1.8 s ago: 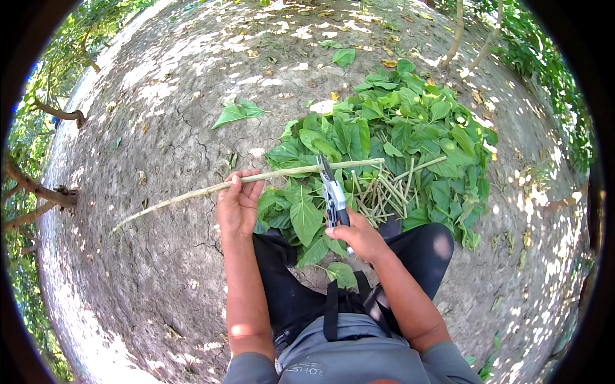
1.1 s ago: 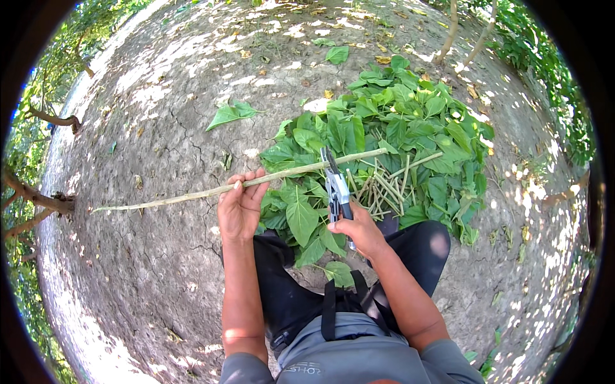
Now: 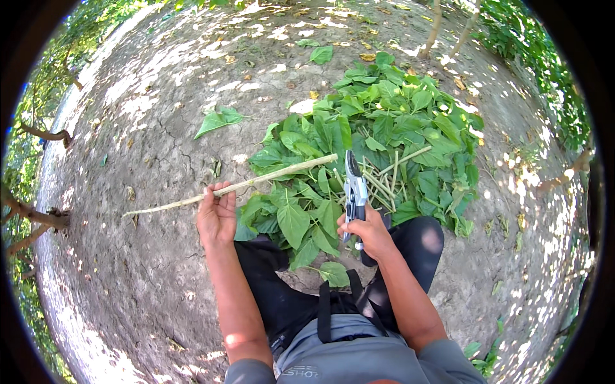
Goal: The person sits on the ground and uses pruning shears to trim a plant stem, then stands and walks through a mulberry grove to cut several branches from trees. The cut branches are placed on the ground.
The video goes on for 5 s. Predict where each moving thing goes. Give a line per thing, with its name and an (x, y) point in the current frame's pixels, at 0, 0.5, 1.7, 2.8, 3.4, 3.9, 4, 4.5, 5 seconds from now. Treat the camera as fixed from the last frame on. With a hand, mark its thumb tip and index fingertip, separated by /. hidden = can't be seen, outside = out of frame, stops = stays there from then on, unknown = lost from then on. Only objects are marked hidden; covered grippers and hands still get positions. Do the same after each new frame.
silver and black pruning shears: (355, 191) (318, 207) (317, 197) (342, 191) (325, 207) (309, 207) (308, 206) (311, 194) (327, 198)
long leafless green plant stem: (233, 187) (220, 190) (236, 189) (241, 189) (218, 191) (215, 191) (218, 191) (222, 192) (228, 192)
left hand: (205, 190)/(212, 187) (220, 186)/(222, 184) (230, 186)/(238, 182) (203, 191)/(208, 186) (216, 187)/(216, 185) (222, 184)/(222, 182) (226, 185)/(226, 181) (235, 186)/(235, 183) (215, 187)/(227, 180)
right hand: (346, 225)/(344, 213) (321, 247)/(318, 229) (315, 232)/(314, 215) (336, 222)/(342, 217) (324, 245)/(320, 229) (307, 244)/(307, 229) (304, 239)/(305, 225) (306, 228)/(308, 214) (324, 229)/(322, 221)

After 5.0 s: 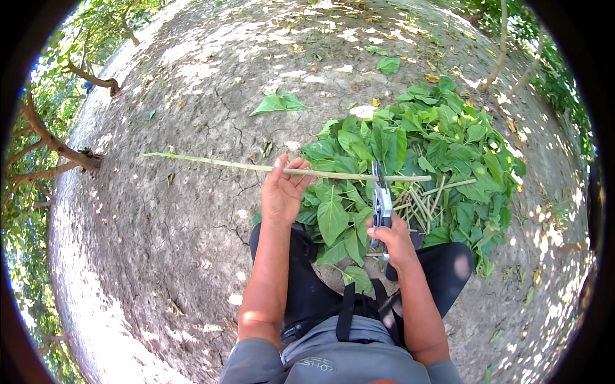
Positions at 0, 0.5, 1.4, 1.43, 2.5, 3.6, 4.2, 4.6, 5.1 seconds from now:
silver and black pruning shears: (381, 201) (402, 201) (398, 206) (394, 206) (380, 200) (368, 210) (358, 203) (362, 202) (374, 198)
long leafless green plant stem: (287, 171) (293, 167) (276, 167) (277, 166) (287, 166) (272, 166) (271, 168) (277, 170) (286, 167)
left hand: (276, 162)/(289, 159) (246, 163)/(259, 157) (254, 162)/(259, 161) (256, 162)/(260, 161) (283, 161)/(283, 160) (276, 161)/(281, 160) (294, 164)/(297, 160) (303, 167)/(307, 162) (304, 166)/(307, 157)
right hand: (372, 229)/(371, 221) (393, 229)/(393, 220) (385, 236)/(385, 221) (382, 237)/(382, 223) (368, 230)/(369, 222) (361, 245)/(359, 226) (350, 239)/(352, 220) (352, 235)/(353, 220) (363, 227)/(364, 216)

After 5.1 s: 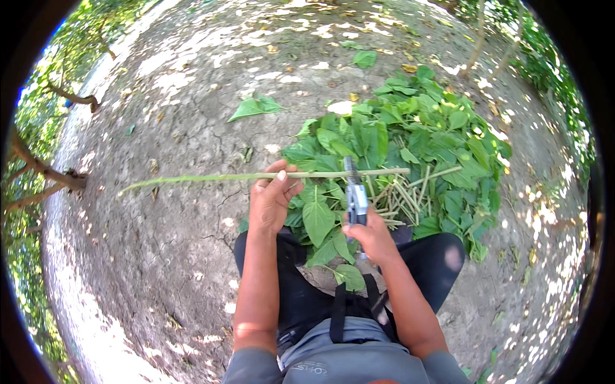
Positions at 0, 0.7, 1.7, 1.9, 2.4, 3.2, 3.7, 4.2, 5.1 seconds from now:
silver and black pruning shears: (356, 198) (375, 200) (351, 208) (352, 207) (360, 202) (355, 199) (356, 198) (361, 200) (369, 200)
long leafless green plant stem: (262, 176) (272, 178) (251, 174) (264, 173) (276, 176) (288, 178) (288, 178) (273, 180) (280, 175)
left hand: (280, 173)/(283, 163) (239, 174)/(245, 172) (253, 170)/(259, 167) (258, 169)/(264, 167) (272, 172)/(278, 171) (280, 175)/(285, 173) (282, 175)/(287, 173) (292, 177)/(298, 174) (241, 169)/(254, 168)
right hand: (347, 228)/(347, 217) (365, 228)/(369, 221) (346, 243)/(345, 227) (347, 241)/(344, 224) (353, 236)/(350, 222) (346, 232)/(350, 225) (346, 231)/(348, 224) (351, 227)/(352, 217) (360, 227)/(360, 216)

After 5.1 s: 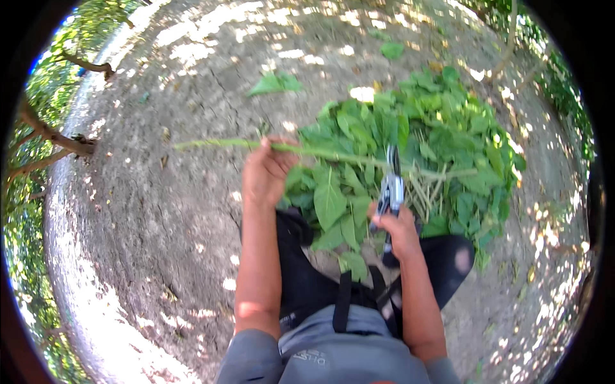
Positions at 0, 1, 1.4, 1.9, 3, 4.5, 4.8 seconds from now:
silver and black pruning shears: (391, 190) (397, 188) (399, 187) (413, 186) (397, 189) (384, 188) (385, 193)
long leafless green plant stem: (304, 151) (306, 160) (311, 152) (327, 134) (328, 157) (338, 160) (343, 159)
left hand: (263, 140)/(277, 141) (248, 156)/(263, 153) (267, 229)/(269, 210) (253, 207)/(245, 193) (278, 138)/(290, 140) (335, 156)/(340, 152) (326, 150)/(334, 150)
right hand: (379, 216)/(379, 205) (385, 215)/(384, 207) (386, 212)/(387, 206) (396, 209)/(394, 203) (383, 214)/(387, 211) (370, 215)/(371, 208) (372, 217)/(375, 205)

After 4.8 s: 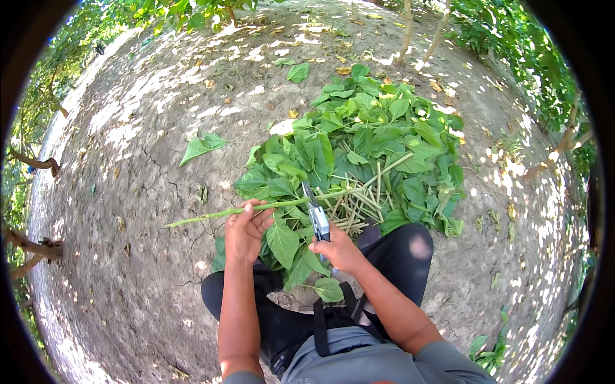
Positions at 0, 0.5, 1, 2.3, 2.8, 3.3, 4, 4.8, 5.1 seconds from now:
silver and black pruning shears: (318, 219) (324, 215) (311, 230) (306, 227) (301, 223) (306, 224) (315, 220) (302, 234) (301, 232)
long leafless green plant stem: (265, 206) (268, 204) (235, 204) (260, 206) (270, 205) (272, 208) (281, 202) (259, 206) (259, 203)
left hand: (247, 205)/(255, 201) (234, 205)/(246, 203) (228, 205)/(236, 199) (244, 206)/(251, 203) (254, 206)/(260, 202) (262, 208)/(268, 204) (257, 204)/(264, 204) (255, 205)/(254, 204) (254, 203)/(255, 202)
right hand: (313, 246)/(314, 234) (321, 243)/(324, 233) (312, 262)/(310, 251) (305, 256)/(307, 247) (299, 254)/(300, 246) (302, 252)/(301, 243) (311, 246)/(311, 238) (303, 264)/(303, 253) (304, 263)/(303, 253)

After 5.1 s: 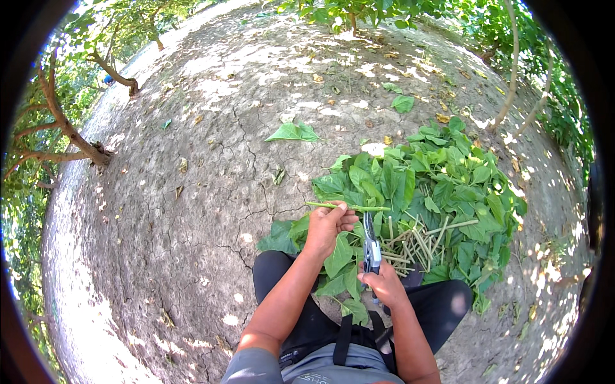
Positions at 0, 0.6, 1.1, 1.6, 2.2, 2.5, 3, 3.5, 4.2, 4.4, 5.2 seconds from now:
silver and black pruning shears: (371, 249) (372, 248) (377, 246) (379, 248) (407, 254) (451, 258) (477, 269) (464, 264) (449, 254) (446, 244) (422, 234)
long leafless green plant stem: (349, 207) (361, 222) (368, 225) (370, 225) (356, 220) (369, 229) (393, 207) hidden hidden hidden hidden
left hand: (345, 205)/(344, 205) (359, 219)/(359, 217) (364, 223)/(365, 221) (363, 221)/(363, 220) (366, 225)/(364, 225) (371, 241)/(365, 237) (395, 209)/(391, 201) (313, 208)/(311, 207) (334, 224)/(331, 221) (343, 235)/(340, 230) (348, 272)/(350, 266)
right hand: (363, 276)/(363, 267) (363, 275)/(363, 266) (366, 271)/(364, 265) (368, 271)/(370, 268) (394, 270)/(394, 267) (436, 275)/(434, 268) (465, 286)/(463, 271) (454, 278)/(451, 265) (441, 270)/(434, 259) (437, 259)/(430, 254) (413, 244)/(408, 246)

